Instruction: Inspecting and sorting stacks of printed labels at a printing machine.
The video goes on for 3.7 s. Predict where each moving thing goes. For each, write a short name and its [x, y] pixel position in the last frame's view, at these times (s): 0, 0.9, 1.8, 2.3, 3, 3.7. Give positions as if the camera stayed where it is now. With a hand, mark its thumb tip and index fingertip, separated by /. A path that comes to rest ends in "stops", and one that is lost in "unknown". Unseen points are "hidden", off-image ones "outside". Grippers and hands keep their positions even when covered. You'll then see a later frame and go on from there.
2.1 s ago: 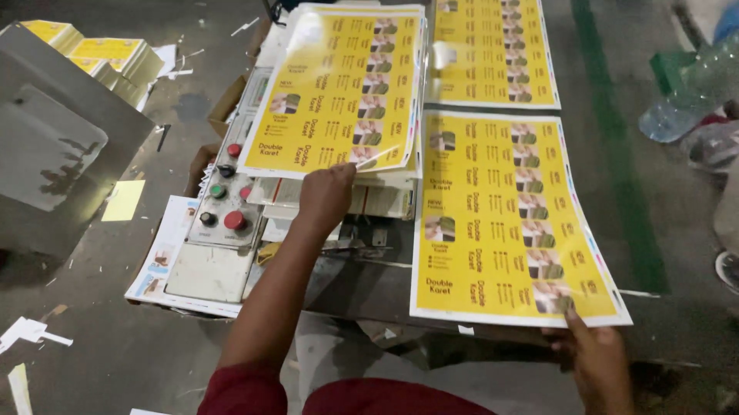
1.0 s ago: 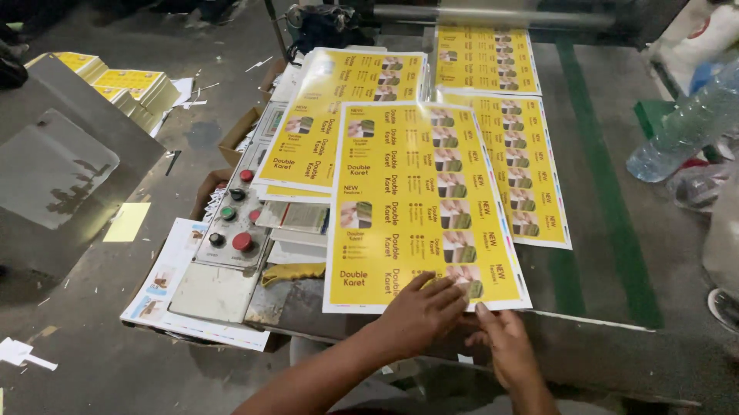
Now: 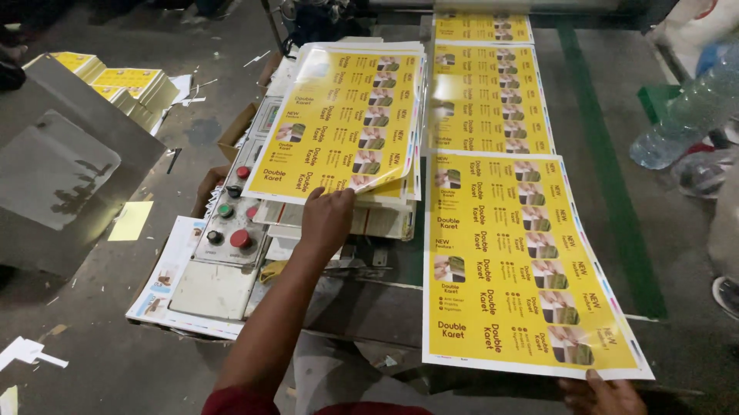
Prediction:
yellow printed label sheet: [517, 254] [501, 195] [487, 119] stops
yellow printed label sheet: [344, 121] [351, 128] [434, 191] [520, 250] [500, 239] [477, 73]
yellow printed label sheet: hidden hidden [327, 110] [327, 110] [348, 126] [353, 129]
left hand: [347, 204]/[345, 205] [347, 202]/[345, 206] [445, 284]/[440, 257] [372, 219]/[350, 187] [347, 205]/[343, 204] [361, 200]/[362, 197]
right hand: [594, 375]/[590, 361] [550, 282]/[551, 277] [498, 299]/[493, 289] [592, 372]/[593, 349] [561, 355]/[555, 352] [527, 318]/[525, 300]

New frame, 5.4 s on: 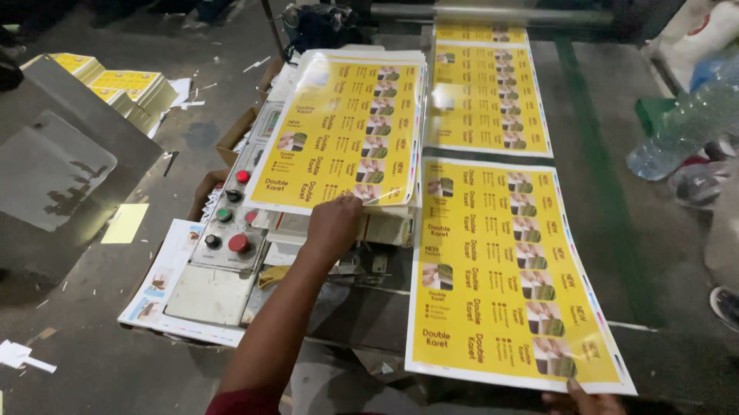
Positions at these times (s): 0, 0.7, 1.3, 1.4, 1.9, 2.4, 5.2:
yellow printed label sheet: [506, 265] [510, 167] stops
yellow printed label sheet: [344, 129] [351, 123] [424, 212] [432, 217] [527, 245] [520, 264] [486, 75]
yellow printed label sheet: hidden hidden [330, 117] [330, 117] [330, 117] [356, 135] [500, 265]
left hand: [355, 211]/[351, 211] [351, 211]/[349, 207] [469, 337]/[470, 300] [467, 336]/[468, 300] [364, 220]/[352, 188] [355, 213]/[350, 214] [354, 214]/[347, 210]
right hand: [571, 382]/[571, 368] [557, 302]/[564, 291] [480, 330]/[474, 317] [495, 330]/[488, 319] [595, 375]/[589, 363] [584, 396]/[580, 386] [567, 384]/[578, 354]

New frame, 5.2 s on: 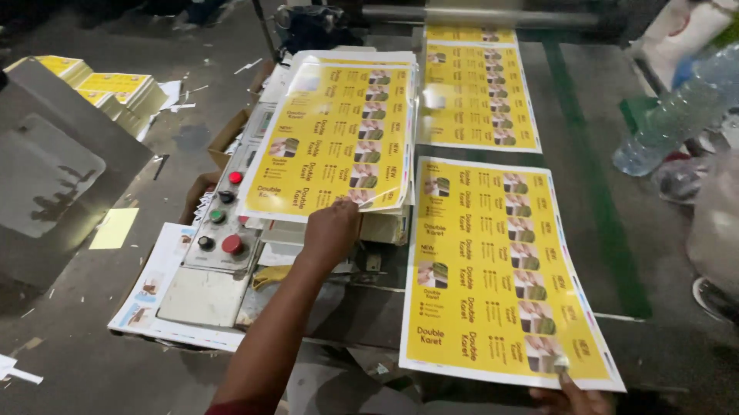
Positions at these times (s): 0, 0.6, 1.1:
yellow printed label sheet: [497, 265] [493, 200] [501, 172]
yellow printed label sheet: [337, 136] [344, 135] [370, 180]
left hand: [353, 216]/[346, 212] [360, 217]/[353, 217] [403, 262]/[407, 247]
right hand: [564, 383]/[575, 352] [549, 283]/[542, 282] [496, 331]/[487, 316]

